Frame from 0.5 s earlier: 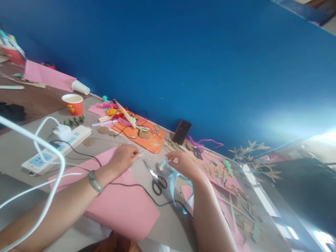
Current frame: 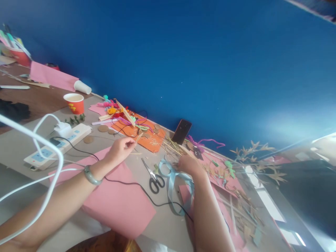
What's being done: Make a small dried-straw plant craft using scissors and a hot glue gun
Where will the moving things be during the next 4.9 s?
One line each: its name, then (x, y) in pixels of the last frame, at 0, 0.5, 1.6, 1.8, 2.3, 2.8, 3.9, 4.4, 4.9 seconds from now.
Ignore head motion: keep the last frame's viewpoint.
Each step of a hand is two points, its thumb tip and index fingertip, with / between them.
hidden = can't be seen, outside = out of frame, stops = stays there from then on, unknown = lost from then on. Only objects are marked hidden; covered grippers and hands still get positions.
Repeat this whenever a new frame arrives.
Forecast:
small dried straw leaf piece: (138, 139) (141, 145) (146, 159) (144, 160) (144, 157) (143, 158) (147, 156) (147, 154) (147, 160)
left hand: (136, 144)/(135, 146) (137, 148)/(135, 151) (146, 157)/(145, 157) (146, 157)/(144, 159) (145, 158)/(142, 157) (145, 163)/(147, 154) (146, 158)/(144, 158) (144, 144)/(144, 154) (145, 157)/(141, 161)
right hand: (180, 168)/(181, 169) (187, 166)/(183, 168) (151, 162)/(151, 166) (148, 164)/(148, 167) (147, 166)/(146, 168) (144, 159)/(146, 162) (148, 154)/(149, 157) (151, 153)/(152, 156) (150, 156)/(153, 157)

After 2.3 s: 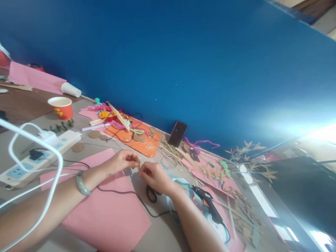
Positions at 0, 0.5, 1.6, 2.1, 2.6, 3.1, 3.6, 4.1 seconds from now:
small dried straw leaf piece: (139, 165) (139, 165) (143, 163) (142, 162) (143, 168) (138, 155) (141, 154) (142, 153)
thin pale straw stick: hidden hidden hidden hidden hidden (171, 148) (172, 142) (138, 147)
left hand: (140, 165)/(138, 165) (141, 171)/(142, 160) (142, 165)/(140, 165) (139, 151)/(140, 161) (141, 165)/(136, 170) (137, 159)/(137, 158) (140, 157)/(137, 155) (140, 154)/(138, 156)
right hand: (143, 173)/(142, 176) (140, 166)/(142, 169) (144, 161)/(145, 164) (147, 160)/(148, 163) (146, 164)/(149, 164) (182, 156)/(180, 157) (180, 152)/(178, 153) (145, 158)/(145, 162)

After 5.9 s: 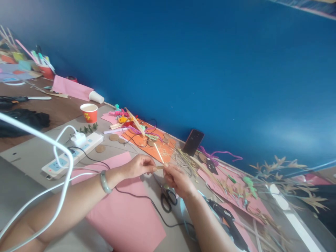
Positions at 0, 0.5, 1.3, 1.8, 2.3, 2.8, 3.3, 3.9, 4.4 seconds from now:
thin pale straw stick: (160, 155) (162, 153) (161, 156) (171, 154) (170, 155) (174, 154) (169, 157) stops
right hand: (165, 164)/(167, 174) (165, 165)/(167, 169) (165, 162)/(169, 177) (166, 167)/(163, 161) (163, 164)/(164, 173) (168, 160)/(168, 168) (162, 167)/(162, 167) (163, 164)/(168, 174) (162, 164)/(164, 170)

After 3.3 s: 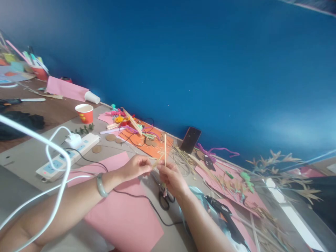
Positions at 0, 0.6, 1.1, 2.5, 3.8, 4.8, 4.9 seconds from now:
right hand: (158, 165)/(159, 166) (159, 163)/(165, 172) (159, 163)/(161, 168) (162, 161)/(163, 167) (160, 161)/(163, 168) (163, 161)/(163, 162) (162, 162)/(161, 161)

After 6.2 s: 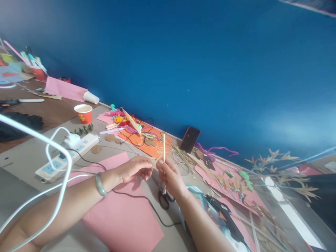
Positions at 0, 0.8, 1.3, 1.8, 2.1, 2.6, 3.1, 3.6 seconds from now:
small dried straw leaf piece: (155, 167) (153, 164) (156, 164) (156, 165) (156, 165) (156, 163) (159, 161) (160, 162)
thin pale straw stick: (164, 153) (147, 158) (150, 157) (155, 155) (158, 154) (175, 149) (149, 160) (150, 160)
right hand: (160, 161)/(158, 164) (153, 163)/(153, 175) (156, 162)/(161, 177) (159, 162)/(164, 176) (161, 161)/(165, 174) (174, 152)/(175, 166) (154, 164)/(158, 179) (153, 165)/(158, 180)

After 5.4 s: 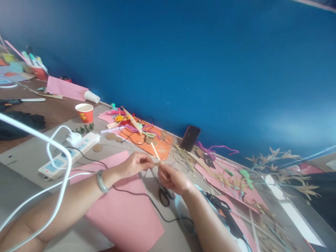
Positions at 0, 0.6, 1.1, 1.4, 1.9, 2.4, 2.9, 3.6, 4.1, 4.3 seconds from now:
small dried straw leaf piece: (156, 164) (143, 136) (142, 135) (142, 135) (140, 136) stops
left hand: (155, 166)/(153, 168) (142, 142)/(140, 144) stops

